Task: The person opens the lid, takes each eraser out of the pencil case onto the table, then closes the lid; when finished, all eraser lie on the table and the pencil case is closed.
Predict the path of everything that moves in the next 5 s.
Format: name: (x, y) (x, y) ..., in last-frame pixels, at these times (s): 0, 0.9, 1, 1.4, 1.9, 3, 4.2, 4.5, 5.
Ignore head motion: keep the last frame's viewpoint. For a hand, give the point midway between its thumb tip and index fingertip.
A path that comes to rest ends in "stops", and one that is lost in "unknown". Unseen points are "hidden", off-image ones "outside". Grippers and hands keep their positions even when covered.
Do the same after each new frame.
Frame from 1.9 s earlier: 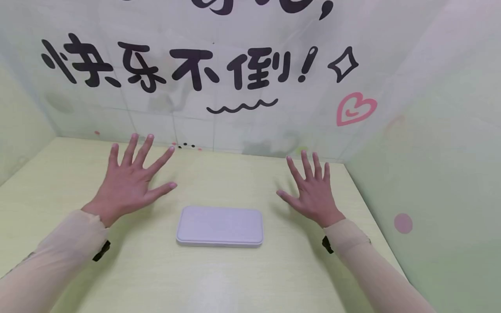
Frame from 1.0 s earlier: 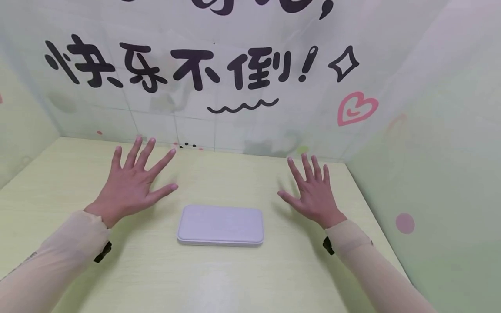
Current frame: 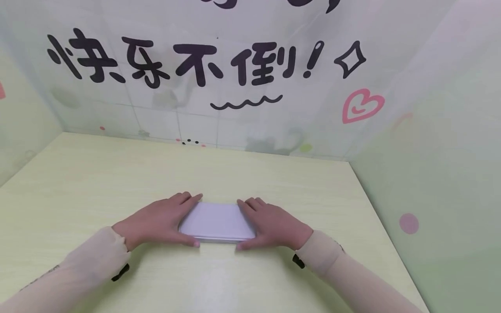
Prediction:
lavender pencil case with hinged lid: (219, 221) (219, 221) (219, 221) (218, 220) (219, 220) (220, 215) (225, 195) stops
left hand: (200, 221) (198, 225) (199, 225) (199, 225) (199, 225) (194, 224) (191, 215) stops
right hand: (239, 225) (237, 225) (237, 225) (237, 225) (237, 224) (240, 218) (258, 180) (261, 173) (260, 183)

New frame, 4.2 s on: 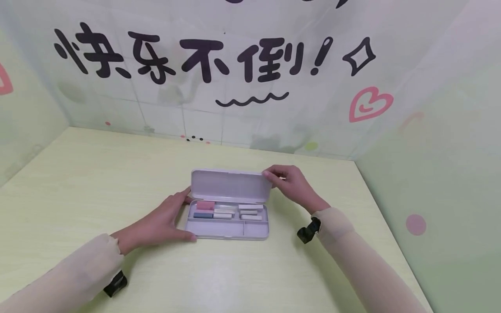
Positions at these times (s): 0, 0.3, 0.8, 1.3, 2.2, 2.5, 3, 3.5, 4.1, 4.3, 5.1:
small grayish eraser: (249, 212) (249, 212) (249, 212) (249, 212) (249, 212) (249, 212) hidden hidden (249, 211) (250, 209) (258, 200)
right hand: (263, 178) (266, 171) (264, 182) (264, 185) (262, 187) (253, 211) (251, 216) (249, 217) (251, 215) (252, 214) (262, 200)

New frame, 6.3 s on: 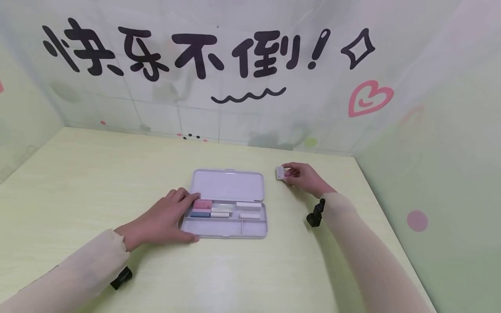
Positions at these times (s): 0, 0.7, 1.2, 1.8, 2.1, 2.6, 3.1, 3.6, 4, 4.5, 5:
small white eraser: (250, 216) (250, 216) (250, 216) (250, 216) (250, 216) (250, 214) (251, 213) (251, 211) (255, 205) (279, 184) (294, 175)
right hand: (284, 173) (283, 175) (284, 175) (274, 186) (255, 208) (250, 223) (252, 220) (252, 212) (259, 206) (282, 185) (296, 176)

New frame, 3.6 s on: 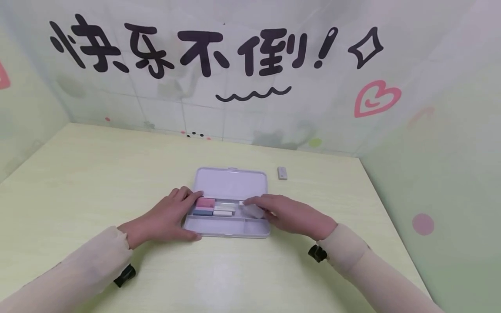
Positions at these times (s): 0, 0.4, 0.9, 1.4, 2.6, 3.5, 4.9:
small white eraser: (254, 210) (259, 204) (283, 184) (297, 175) (299, 175) hidden (299, 175)
right hand: (256, 212) (262, 205) (285, 185) (300, 176) (303, 176) (291, 174) (251, 209)

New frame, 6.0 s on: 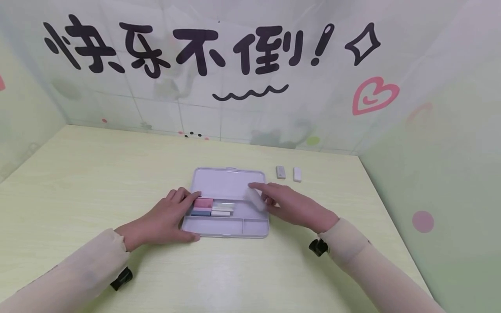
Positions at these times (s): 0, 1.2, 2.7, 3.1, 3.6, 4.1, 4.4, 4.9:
long white eraser: (255, 199) (317, 174) stops
right hand: (259, 200) (322, 175) (322, 179) (323, 175) (268, 186) (229, 210) (222, 211) (219, 211)

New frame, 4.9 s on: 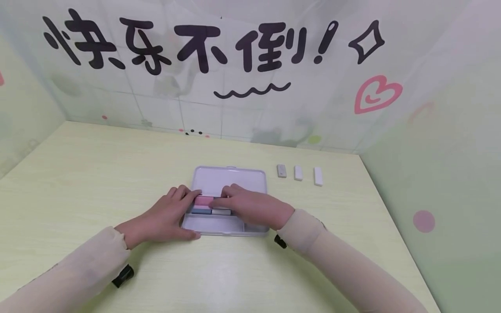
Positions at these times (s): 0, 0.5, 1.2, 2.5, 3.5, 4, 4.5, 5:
thick white eraser: (222, 206) (222, 206) (231, 198) (336, 175) (339, 181) (339, 181) (338, 181) hidden
right hand: (221, 210) (223, 208) (233, 200) (339, 176) (343, 182) (343, 183) (344, 184) (332, 171)

